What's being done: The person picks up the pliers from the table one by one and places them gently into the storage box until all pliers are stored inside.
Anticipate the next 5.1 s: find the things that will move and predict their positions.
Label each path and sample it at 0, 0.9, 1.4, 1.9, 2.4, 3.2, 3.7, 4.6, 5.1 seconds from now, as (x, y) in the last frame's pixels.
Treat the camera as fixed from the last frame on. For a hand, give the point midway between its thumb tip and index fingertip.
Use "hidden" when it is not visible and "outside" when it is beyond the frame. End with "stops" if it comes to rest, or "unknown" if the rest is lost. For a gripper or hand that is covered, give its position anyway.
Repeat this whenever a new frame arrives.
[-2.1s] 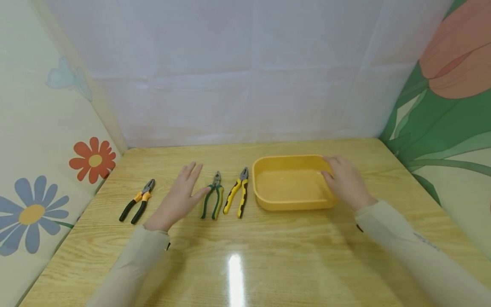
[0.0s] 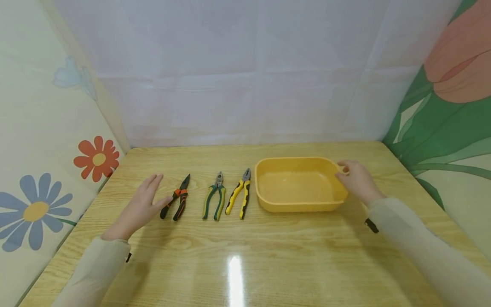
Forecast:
left hand: (169, 186) (158, 191) (155, 195) (153, 199) (153, 202) (155, 198) (152, 199) (151, 199) (153, 192)

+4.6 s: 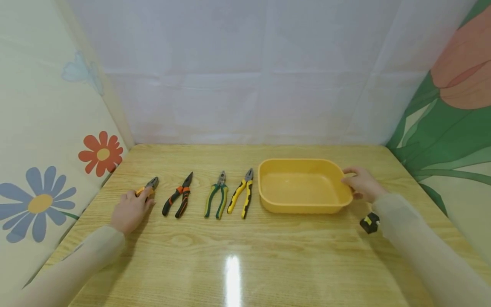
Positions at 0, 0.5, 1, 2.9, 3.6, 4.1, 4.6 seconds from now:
orange and black combination pliers: (146, 191) (147, 184) (156, 182) (186, 179) (194, 179) (200, 178) (207, 180)
left hand: (153, 196) (156, 189) (165, 187) (194, 186) (203, 186) (207, 187) (215, 188)

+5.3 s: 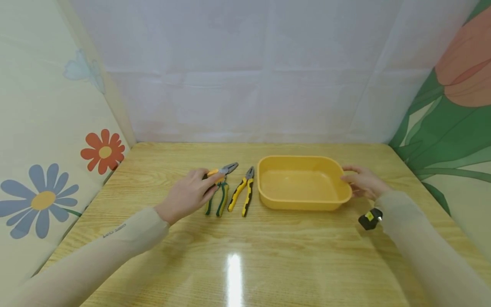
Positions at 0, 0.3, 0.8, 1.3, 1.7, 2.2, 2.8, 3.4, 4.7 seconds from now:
orange and black combination pliers: (216, 174) (218, 175) (224, 173) (229, 173) (233, 172) (240, 173) (244, 173) (252, 174) (267, 174)
left hand: (223, 183) (226, 184) (233, 182) (238, 183) (241, 182) (248, 183) (253, 184) (261, 183) (276, 185)

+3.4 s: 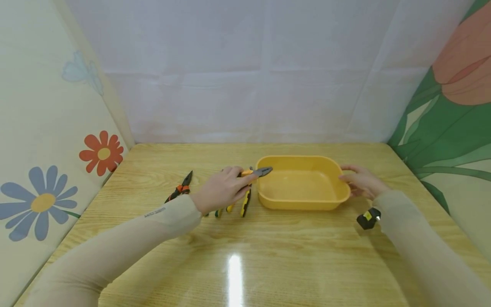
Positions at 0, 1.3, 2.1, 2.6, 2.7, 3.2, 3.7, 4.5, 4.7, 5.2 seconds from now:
orange and black combination pliers: (249, 174) (264, 174) (275, 173) (280, 174) (282, 174) (289, 175) (297, 176) (306, 182) (306, 182) (307, 187)
left hand: (258, 183) (273, 185) (282, 184) (288, 185) (289, 184) (298, 185) (305, 185) (314, 189) stops

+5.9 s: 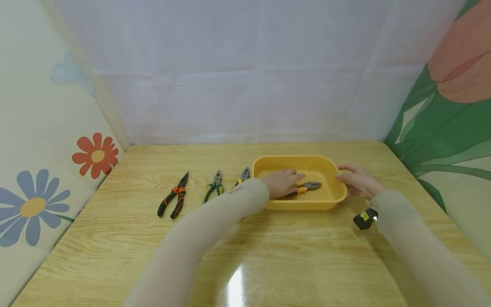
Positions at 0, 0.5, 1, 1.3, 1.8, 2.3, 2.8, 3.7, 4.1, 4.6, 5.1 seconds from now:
left hand: (308, 184) (297, 174) (281, 173) (270, 172) (258, 171) (246, 169) (238, 171) (224, 177) (216, 179) (205, 185) (193, 191)

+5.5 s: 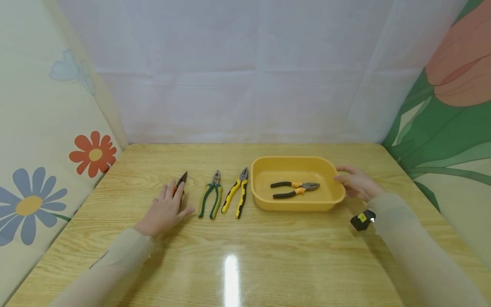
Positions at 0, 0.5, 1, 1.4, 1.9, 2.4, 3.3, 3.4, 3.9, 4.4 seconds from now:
red and black needle-nose pliers: (177, 188) (177, 188) (177, 189) (177, 189) (179, 189) (179, 183) (192, 178) (195, 178) (206, 176) (212, 173)
left hand: (190, 197) (187, 199) (187, 199) (186, 197) (187, 197) (185, 190) (199, 187) (201, 187) (210, 187) (217, 187)

